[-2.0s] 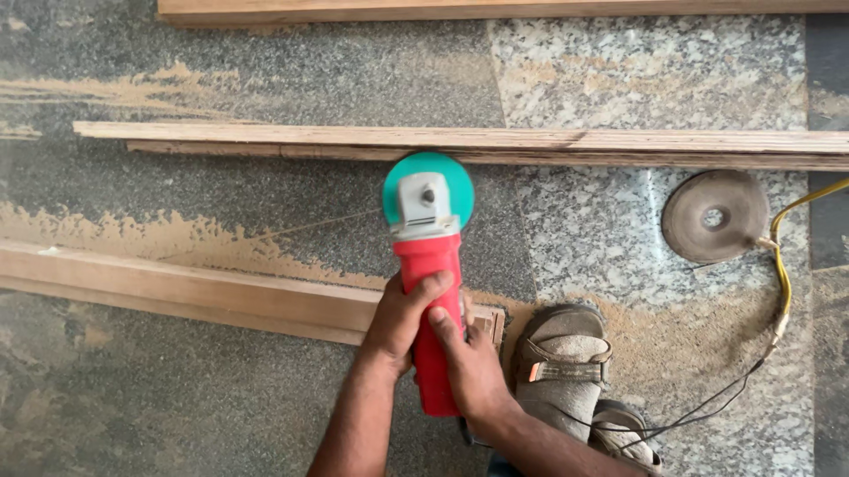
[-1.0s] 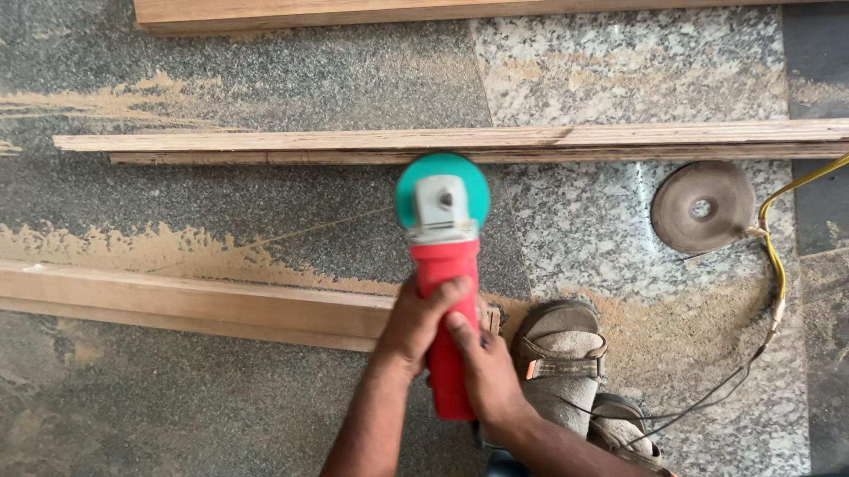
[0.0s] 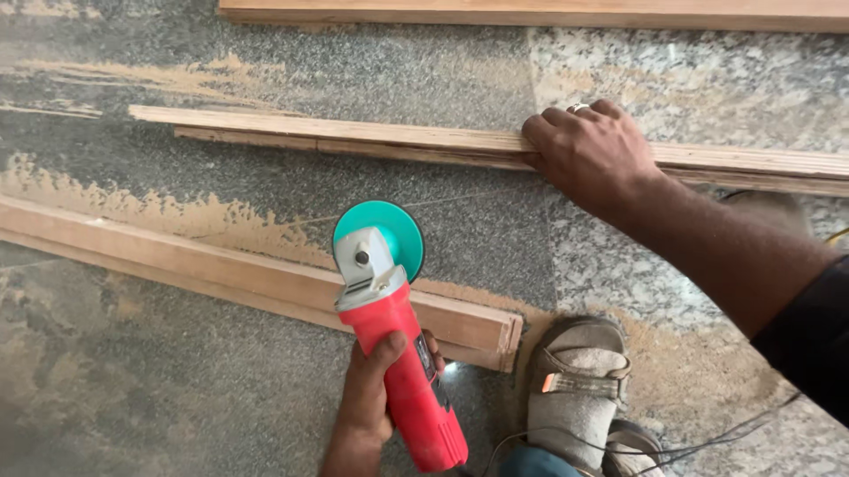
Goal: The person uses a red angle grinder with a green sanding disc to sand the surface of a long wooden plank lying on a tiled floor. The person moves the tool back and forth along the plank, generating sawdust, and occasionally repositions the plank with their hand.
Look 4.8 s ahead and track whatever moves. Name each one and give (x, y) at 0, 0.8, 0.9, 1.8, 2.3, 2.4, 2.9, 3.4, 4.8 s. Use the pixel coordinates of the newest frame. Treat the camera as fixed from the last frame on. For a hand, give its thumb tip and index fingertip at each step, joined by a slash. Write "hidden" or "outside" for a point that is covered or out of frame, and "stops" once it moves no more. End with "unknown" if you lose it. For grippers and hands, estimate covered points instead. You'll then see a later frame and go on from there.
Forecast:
red angle grinder with green disc: (385, 327) (409, 348) (402, 347) (419, 289) (427, 285) (421, 281) (423, 283) (468, 295) (429, 288)
long layered wooden plank: (491, 148) (606, 158) (605, 164) (688, 185) stops
left hand: (395, 341)/(408, 325) (424, 363)/(436, 349) (420, 361)/(430, 342) (435, 295)/(445, 290) (443, 294)/(454, 285) (439, 288)/(450, 283) (442, 288)/(449, 285) (490, 308)/(489, 295) (449, 293)/(457, 288)
right hand: (524, 158)/(544, 145) (728, 215)/(750, 189) (740, 219)/(768, 189) (429, 347)/(436, 362) (438, 343)/(436, 357) (436, 340)/(435, 357) (439, 344)/(443, 357) (476, 352)/(467, 346) (442, 347)/(439, 360)

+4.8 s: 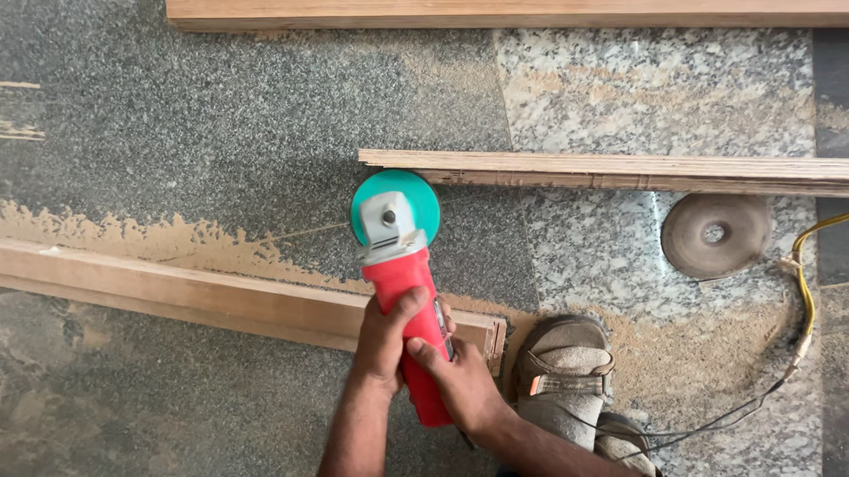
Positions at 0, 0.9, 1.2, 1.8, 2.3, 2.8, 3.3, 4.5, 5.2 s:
red angle grinder with green disc: (402, 286) (429, 291) (447, 294) (489, 301) (416, 289) (440, 294) (460, 302) (479, 299) (516, 299)
left hand: (420, 290)/(430, 284) (448, 299)/(452, 294) (468, 300)/(469, 292) (513, 310)/(509, 302) (433, 293)/(445, 297) (461, 302)/(464, 297) (480, 311)/(478, 296) (504, 305)/(507, 297) (547, 304)/(544, 300)
right hand: (417, 344)/(418, 358) (438, 346)/(429, 363) (455, 351)/(445, 368) (493, 357)/(477, 370) (427, 347)/(429, 358) (452, 351)/(443, 356) (467, 356)/(453, 370) (494, 356)/(479, 363) (529, 356)/(512, 368)

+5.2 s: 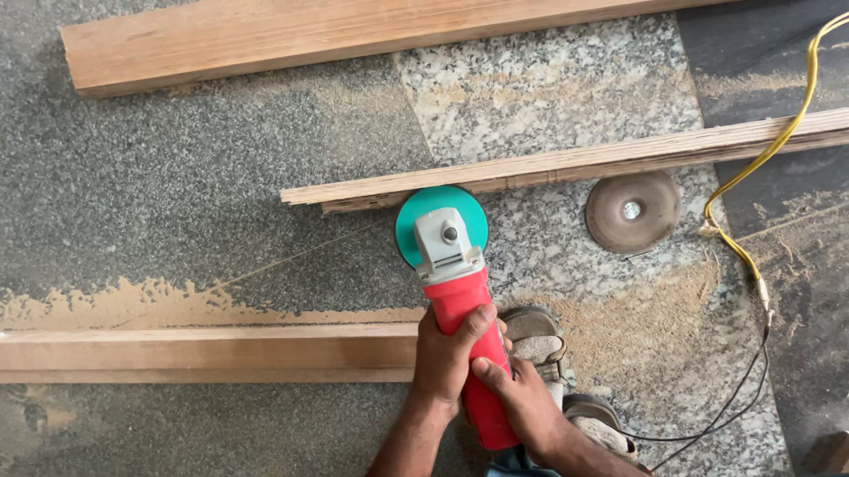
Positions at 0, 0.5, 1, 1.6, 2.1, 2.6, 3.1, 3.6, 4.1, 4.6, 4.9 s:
red angle grinder with green disc: (460, 305) (440, 303) (456, 310) (416, 305) (444, 317) (459, 310) (357, 311) (343, 313) (409, 313) (498, 311) (514, 311)
left hand: (487, 308)/(486, 302) (463, 305)/(463, 296) (480, 313)/(478, 301) (438, 306)/(441, 299) (467, 321)/(469, 315) (482, 316)/(478, 308) (373, 313)/(382, 306) (356, 316)/(369, 303) (425, 319)/(436, 307) (527, 317)/(524, 312) (546, 321)/(544, 317)
right hand: (482, 360)/(470, 373) (467, 360)/(466, 374) (477, 363)/(475, 380) (441, 358)/(443, 373) (457, 370)/(448, 380) (469, 361)/(453, 376) (383, 370)/(393, 382) (370, 367)/(385, 375) (432, 372)/(437, 381) (513, 368)/(501, 385) (523, 368)/(507, 385)

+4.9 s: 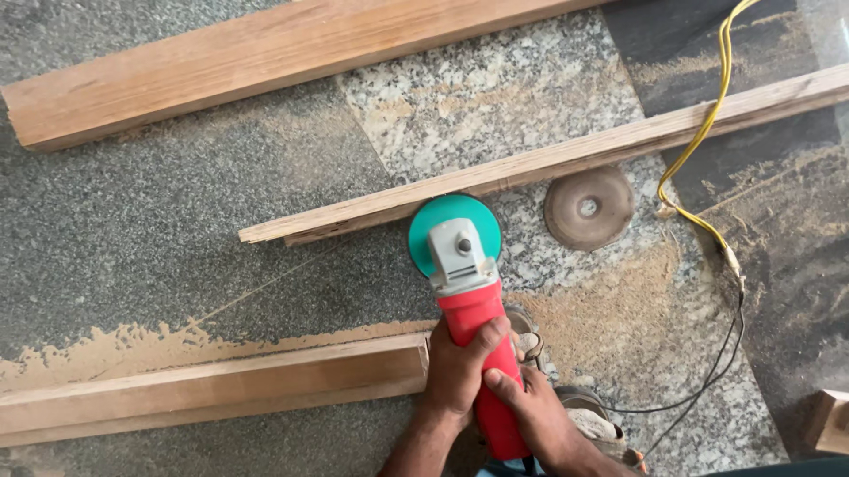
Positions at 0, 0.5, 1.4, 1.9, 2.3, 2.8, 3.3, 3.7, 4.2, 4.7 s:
red angle grinder with green disc: (474, 317) (456, 318) (492, 316) (476, 324) (486, 319) (495, 313) (480, 318) (500, 312) (518, 303) (508, 312)
left hand: (501, 322)/(500, 319) (483, 319)/(481, 312) (520, 319)/(511, 307) (500, 326)/(496, 317) (512, 325)/(506, 314) (524, 319)/(514, 307) (508, 320)/(505, 311) (527, 316)/(520, 307) (547, 311)/(534, 297) (535, 321)/(523, 307)
right hand: (490, 372)/(479, 390) (482, 371)/(479, 388) (513, 369)/(498, 382) (500, 376)/(486, 382) (506, 376)/(490, 390) (514, 371)/(497, 377) (501, 372)/(490, 392) (520, 366)/(502, 385) (536, 360)/(516, 377) (525, 369)/(505, 370)

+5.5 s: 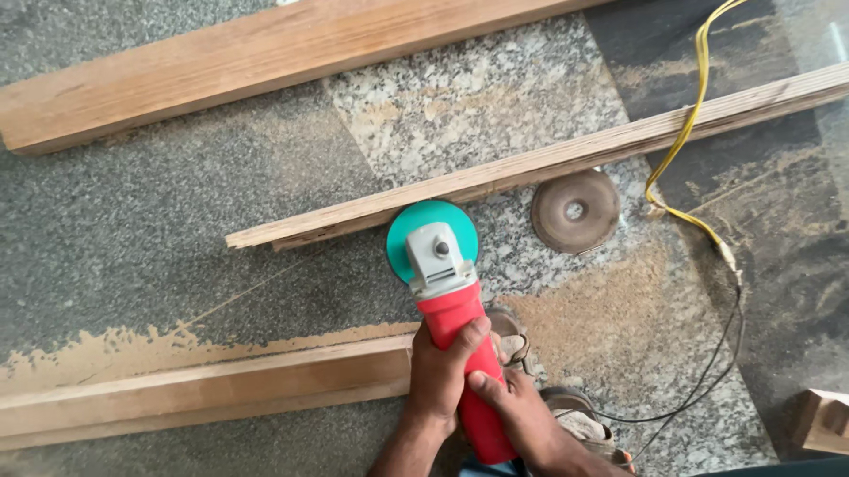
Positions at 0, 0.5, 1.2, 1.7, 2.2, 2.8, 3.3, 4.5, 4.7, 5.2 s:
red angle grinder with green disc: (454, 319) (521, 310) (447, 329) (482, 322) (341, 364) (292, 399) (371, 366) (432, 319) (404, 325) (417, 334)
long layered wooden plank: (539, 164) (539, 164) (539, 164) (539, 164) (539, 164) (441, 172) (436, 186) stops
left hand: (483, 323)/(480, 314) (554, 322)/(541, 307) (474, 331)/(471, 327) (506, 330)/(497, 314) (350, 369)/(365, 347) (303, 411)/(317, 371) (387, 374)/(394, 351) (455, 322)/(452, 312) (424, 328)/(428, 315) (441, 336)/(442, 325)
right hand: (478, 376)/(466, 392) (534, 366)/(511, 377) (468, 384)/(456, 399) (500, 379)/(482, 385) (560, 252)/(533, 215) (544, 167)/(533, 142) (404, 407)/(402, 385) (453, 368)/(440, 383) (429, 373)/(425, 388) (440, 382)/(432, 376)

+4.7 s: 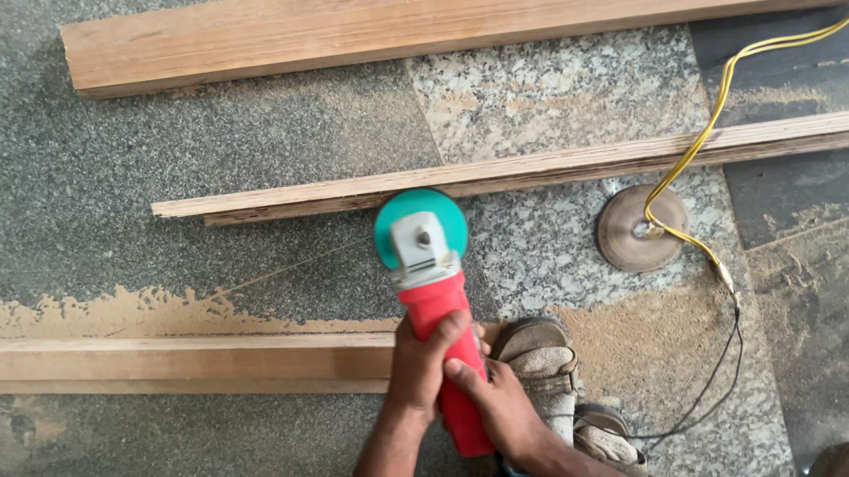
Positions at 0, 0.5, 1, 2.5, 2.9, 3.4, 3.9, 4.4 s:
red angle grinder with green disc: (436, 310) (448, 321) (407, 340) (359, 343) (354, 336) (413, 318) (407, 301) (505, 264)
long layered wooden plank: (503, 174) (503, 174) (503, 174) (502, 185) (499, 112) (524, 96) stops
left hand: (458, 314)/(462, 304) (474, 325)/(474, 316) (428, 346)/(435, 330) (375, 356)/(379, 325) (376, 357)/(380, 325) (438, 332)/(441, 319) (459, 323)/(423, 286) (554, 287)/(517, 259)
right hand: (454, 361)/(447, 376) (464, 371)/(455, 366) (434, 399)/(431, 390) (555, 183)/(557, 159) (544, 108)/(559, 101) (502, 308)/(513, 244) (440, 424)/(429, 361) (493, 387)/(488, 347)

